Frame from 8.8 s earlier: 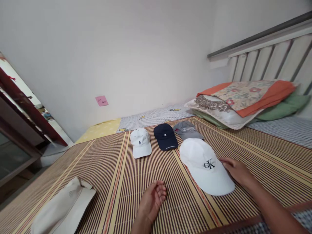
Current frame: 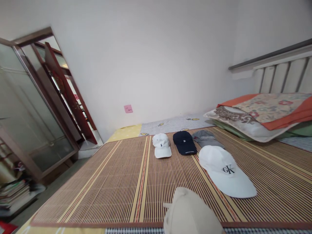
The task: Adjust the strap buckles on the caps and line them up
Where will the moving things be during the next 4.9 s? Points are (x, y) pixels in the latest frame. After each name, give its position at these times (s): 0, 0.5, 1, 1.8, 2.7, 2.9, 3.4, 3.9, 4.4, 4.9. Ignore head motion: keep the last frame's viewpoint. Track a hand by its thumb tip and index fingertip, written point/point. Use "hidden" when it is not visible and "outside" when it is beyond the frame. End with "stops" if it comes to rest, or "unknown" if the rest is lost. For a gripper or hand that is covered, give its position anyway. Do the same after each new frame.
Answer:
beige cap: hidden (179, 186) (178, 187) (181, 188) (179, 189) (178, 190) (174, 190) (177, 192) (179, 183) (179, 180)

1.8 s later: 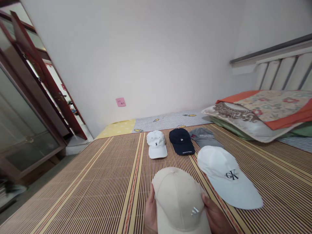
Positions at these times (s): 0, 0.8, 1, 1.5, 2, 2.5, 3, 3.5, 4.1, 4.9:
beige cap: (179, 200) (176, 201) (175, 202) (170, 205) (176, 210) (176, 192) (177, 190) (170, 183) (173, 184) (177, 180)
right hand: (200, 190)/(187, 188) (195, 187)/(191, 184) (195, 189)/(190, 186) (193, 198)/(182, 195) (203, 204)/(193, 193) (194, 197)/(191, 188) (193, 189)/(189, 180) (174, 170)/(175, 175) (184, 169)/(178, 167) (184, 157)/(183, 158)

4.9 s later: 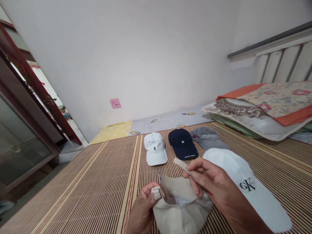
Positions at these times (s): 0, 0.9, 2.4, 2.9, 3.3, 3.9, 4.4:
beige cap: (181, 205) (180, 213) (185, 216) (186, 211) (186, 212) (186, 214) (188, 211)
left hand: (159, 193)/(162, 198) (159, 194)/(161, 198) (171, 186)/(173, 202) (170, 185)/(169, 198) (172, 186)/(169, 198) (173, 193)/(163, 193) (162, 207)/(163, 194)
right hand: (189, 171)/(187, 171) (173, 191)/(176, 199) (173, 192)/(177, 199) (187, 186)/(181, 186) (188, 192)/(193, 198) (182, 192)/(188, 200) (180, 190)/(187, 198)

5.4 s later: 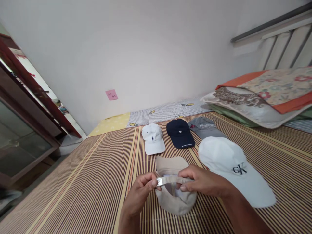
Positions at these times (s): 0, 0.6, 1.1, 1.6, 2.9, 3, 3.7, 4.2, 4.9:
beige cap: (176, 188) (178, 192) (180, 192) (180, 190) (181, 189) (181, 190) (181, 195) (180, 193) (179, 191)
left hand: (157, 178)/(158, 190) (159, 181)/(160, 191) (171, 186)/(164, 178) (171, 183)/(164, 177) (172, 184)/(167, 177) (172, 183)/(167, 178) (157, 169)/(167, 174) (170, 183)/(167, 190) (165, 181)/(164, 189)
right hand: (180, 190)/(184, 191) (181, 189)/(179, 188) (174, 179)/(176, 179) (175, 178)/(177, 177) (173, 177)/(178, 178) (173, 178)/(178, 179) (172, 181)/(178, 180) (172, 178)/(177, 180) (183, 178)/(185, 180)

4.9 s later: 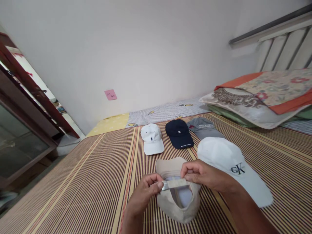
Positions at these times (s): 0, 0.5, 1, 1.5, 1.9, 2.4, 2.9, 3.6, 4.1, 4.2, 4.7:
left hand: (164, 182)/(163, 190) (165, 190)/(162, 182) (167, 192)/(162, 181) (168, 189)/(163, 181) (167, 190)/(164, 181) (168, 191)/(166, 182) (169, 190)/(167, 182) (171, 191)/(169, 181) (172, 187)/(170, 187) (172, 187)/(170, 188) (173, 189)/(170, 192)
right hand: (182, 179)/(184, 181) (182, 180)/(182, 181) (178, 182)/(179, 180) (176, 184)/(180, 184) (174, 183)/(179, 184) (175, 184)/(180, 185) (174, 184)/(179, 186) (173, 184)/(178, 186) (172, 184)/(177, 186) (172, 184)/(177, 186) (174, 188)/(173, 184)

